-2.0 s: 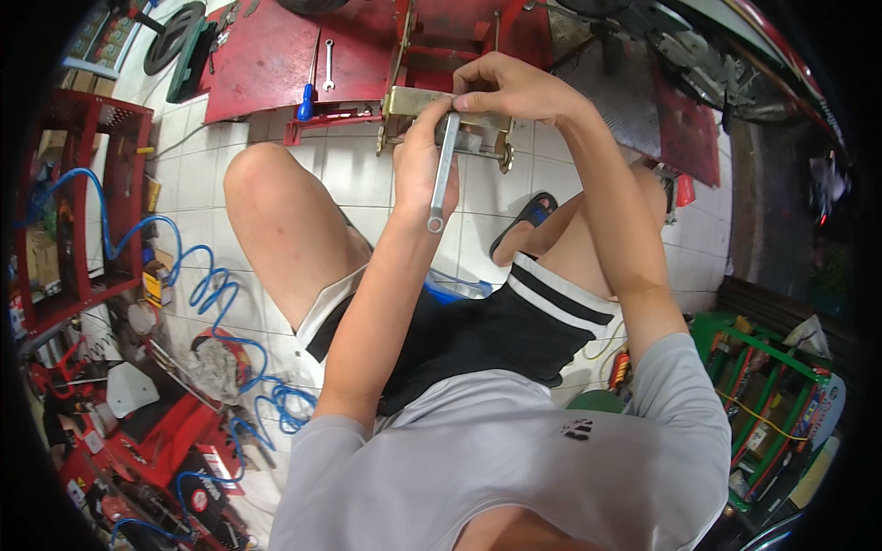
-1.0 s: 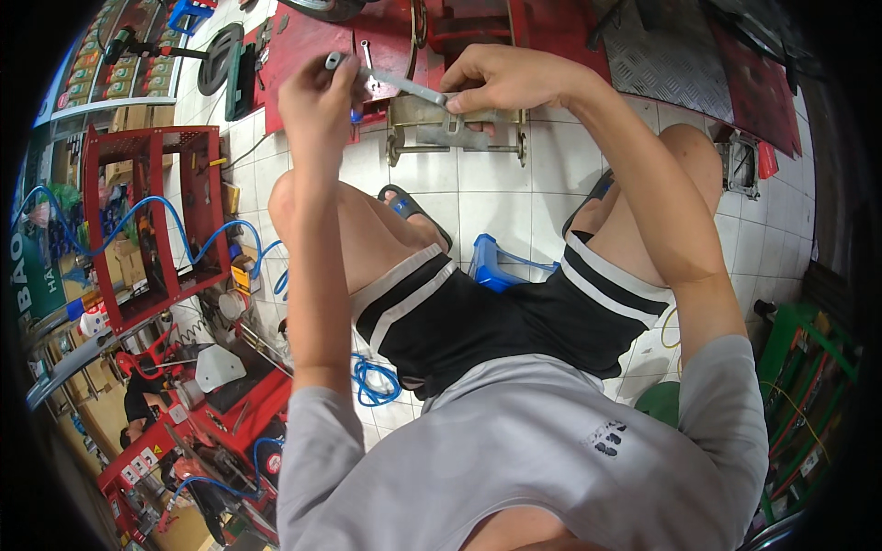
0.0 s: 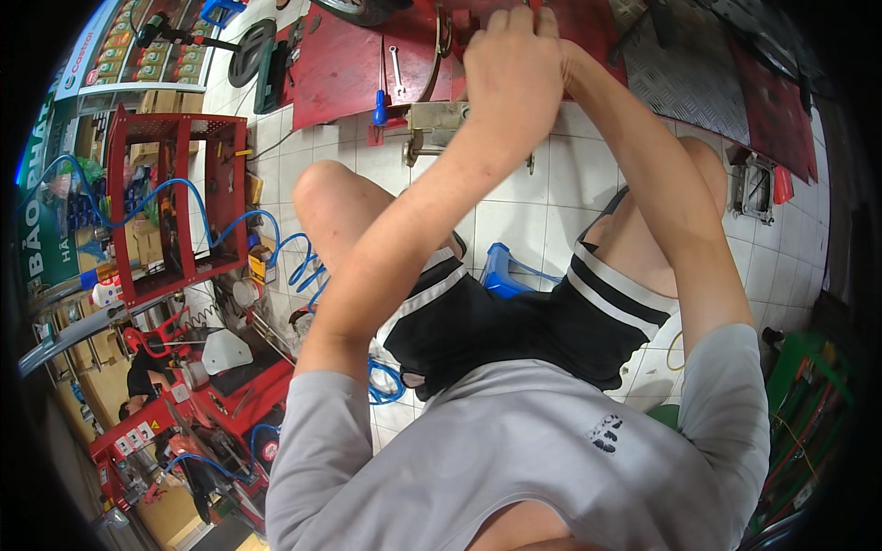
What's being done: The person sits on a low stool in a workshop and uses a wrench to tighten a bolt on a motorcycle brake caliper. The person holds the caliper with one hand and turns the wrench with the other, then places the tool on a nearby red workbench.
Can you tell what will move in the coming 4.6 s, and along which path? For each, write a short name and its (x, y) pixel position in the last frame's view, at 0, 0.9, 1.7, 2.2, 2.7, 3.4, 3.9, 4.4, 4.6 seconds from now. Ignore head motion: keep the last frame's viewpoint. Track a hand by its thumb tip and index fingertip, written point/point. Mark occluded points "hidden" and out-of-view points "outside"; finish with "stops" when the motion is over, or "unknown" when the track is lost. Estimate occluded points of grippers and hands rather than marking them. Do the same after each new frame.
long silver ring wrench: (480, 97) (503, 142) (422, 139) (403, 116) (401, 117) (406, 136) (411, 135) (409, 135) (417, 141)
brass-colored metal bracket: (448, 127) (468, 126) (465, 124) (452, 120) (462, 130) stops
left hand: (552, 57)/(539, 19) (562, 204)/(570, 190) (381, 166)/(367, 152) (349, 134)/(348, 125) (347, 116)/(343, 101) (359, 171)/(353, 164) (362, 158)/(364, 156) (361, 153)/(369, 153) (378, 168)/(387, 176)
right hand: (481, 80)/(459, 89) (470, 108)/(459, 110) (472, 98)/(462, 114) (493, 120)/(472, 120) (486, 127)/(463, 128) (479, 119)/(455, 116) (468, 119)/(471, 121) (467, 124)/(459, 115) (464, 116)/(448, 101)

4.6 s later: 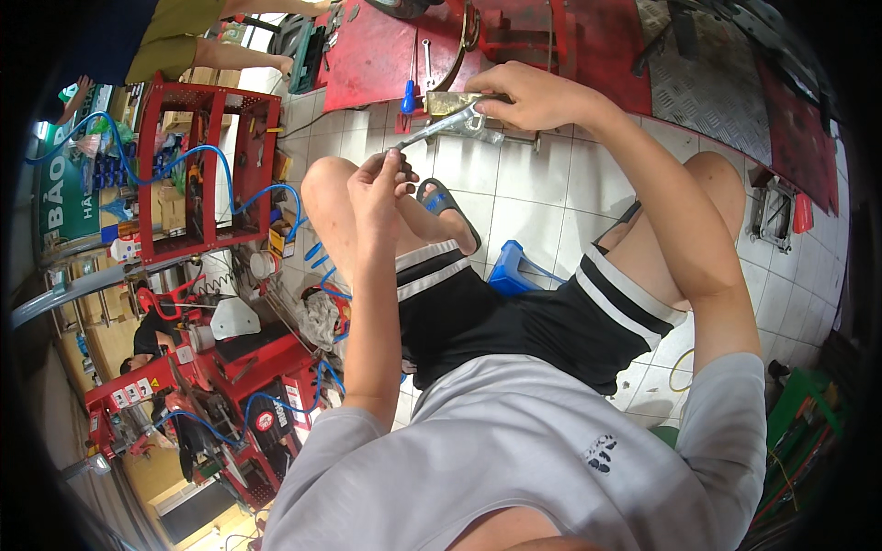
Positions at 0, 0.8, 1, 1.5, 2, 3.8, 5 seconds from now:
long silver ring wrench: (434, 128) (423, 127) (428, 119) (432, 118) (437, 96) (448, 67) (451, 67)
brass-colored metal bracket: (478, 117) (476, 111) (478, 105) (480, 116) (495, 114) (501, 115) (500, 105)
left hand: (395, 151)/(404, 158) (455, 110)/(465, 117) (459, 110)/(466, 111) (464, 115)/(473, 113) (471, 102)/(476, 104) (478, 89)/(453, 81) (438, 18)/(451, 43)
right hand: (477, 105)/(465, 92) (486, 111)/(476, 109) (495, 120)/(475, 107) (498, 125)/(480, 117) (503, 125)/(483, 107) (502, 125)/(489, 109) (495, 106)/(495, 99)

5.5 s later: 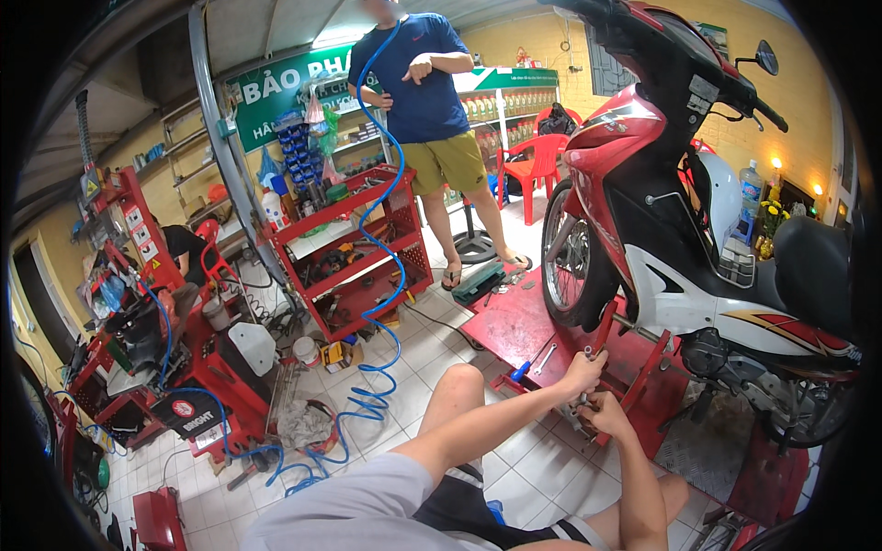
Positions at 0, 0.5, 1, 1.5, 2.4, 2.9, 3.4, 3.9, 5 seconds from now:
long silver ring wrench: (584, 375) (601, 373) (582, 377) (593, 380) (590, 383) (583, 376) (570, 368) (567, 366) (664, 437)
brass-colored metal bracket: (582, 410) (583, 416) (575, 413) (575, 414) (576, 421) (578, 415) (571, 408) (565, 411) (565, 422)
left hand: (608, 351)/(599, 366) (621, 358)/(613, 365) (602, 348)/(589, 368) (617, 356)/(602, 373) (611, 360)/(600, 377) (601, 347)/(593, 366) (589, 333)/(578, 356) (585, 348)/(578, 370) (546, 374)/(544, 370)
right hand: (580, 410)/(581, 411) (579, 411)/(586, 394) (572, 420)/(577, 408) (567, 418)/(574, 407) (572, 416)/(574, 412) (573, 412)/(578, 409) (573, 417)/(579, 407) (575, 403)/(577, 388) (661, 443)/(654, 442)

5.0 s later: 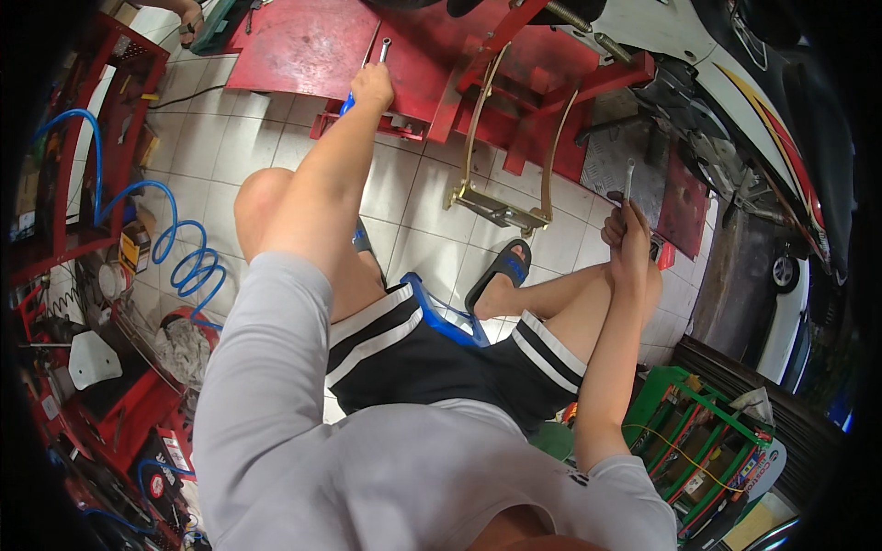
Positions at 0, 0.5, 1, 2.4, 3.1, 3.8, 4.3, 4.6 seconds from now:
long silver ring wrench: (627, 193) (617, 187) (521, 126) (564, 181) (593, 208) (577, 215) (359, 7) (213, 18)
small silver combination wrench: (383, 55) (416, 51) (520, 125) (564, 183) (604, 212) (521, 110) outside hidden
blue-handled screwdriver: (350, 99) (350, 99) (350, 99) (350, 99) (372, 76) (574, 229) (455, 73) (251, 331)
brass-colored metal bracket: (498, 209) (498, 209) (498, 209) (507, 193) stops
left hand: (386, 82)/(380, 76) (375, 46)/(375, 39) (508, 110)/(521, 87) (455, 123)/(451, 135) (374, 73)/(372, 93) (560, 286)/(539, 265) (540, 143)/(517, 143) (333, 348)/(346, 294)
right hand: (624, 202)/(613, 197) (614, 189)/(598, 194) (527, 139)/(512, 153) (552, 169)/(549, 182) (595, 189)/(583, 205) (579, 180)/(567, 205) (372, 24)/(372, 53) (219, 35)/(207, 64)

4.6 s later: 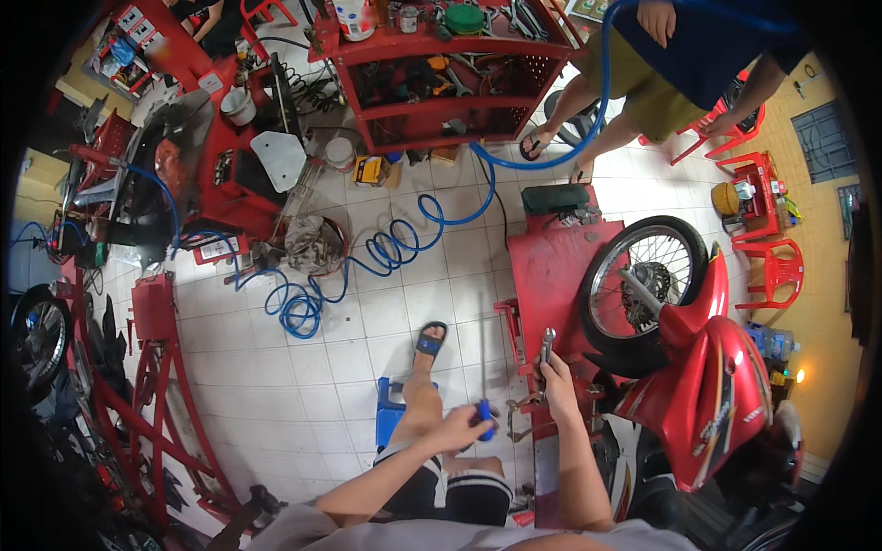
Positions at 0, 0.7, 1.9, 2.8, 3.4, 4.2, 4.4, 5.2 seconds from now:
long silver ring wrench: (546, 355) (508, 51) hidden hidden hidden hidden hidden hidden
small silver combination wrench: (550, 351) (502, 51) hidden hidden hidden hidden hidden hidden
blue-handled screwdriver: (484, 402) (351, 225) (357, 136) (282, 223) outside (310, 23) hidden hidden
left hand: (493, 420)/(496, 414) (367, 259)/(372, 271) (373, 163)/(391, 173) (315, 247)/(316, 244) (290, 236)/(269, 234) (249, 320)/(254, 322) (227, 315)/(236, 313) (265, 346)/(272, 349)
right hand: (541, 362)/(534, 362) (497, 50)/(490, 51) (518, 46)/(527, 51) (419, 86)/(415, 92) (341, 15)/(346, 9) (308, 15)/(315, 13) (314, 19)/(323, 22) (530, 403)/(523, 398)

